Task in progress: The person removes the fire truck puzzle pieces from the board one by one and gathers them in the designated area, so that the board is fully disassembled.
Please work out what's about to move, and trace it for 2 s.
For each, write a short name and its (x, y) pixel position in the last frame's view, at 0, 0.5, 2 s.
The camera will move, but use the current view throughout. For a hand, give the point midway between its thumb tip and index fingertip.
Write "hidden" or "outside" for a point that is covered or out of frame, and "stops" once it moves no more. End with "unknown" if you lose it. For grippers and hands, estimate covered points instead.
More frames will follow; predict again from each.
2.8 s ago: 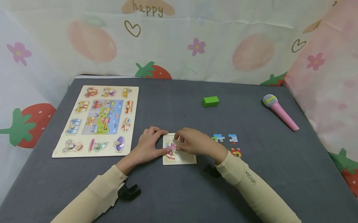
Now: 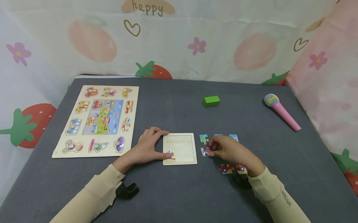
red and yellow corner puzzle piece: (171, 158) (171, 158) (187, 153)
right hand: (206, 149) (203, 150) (187, 149)

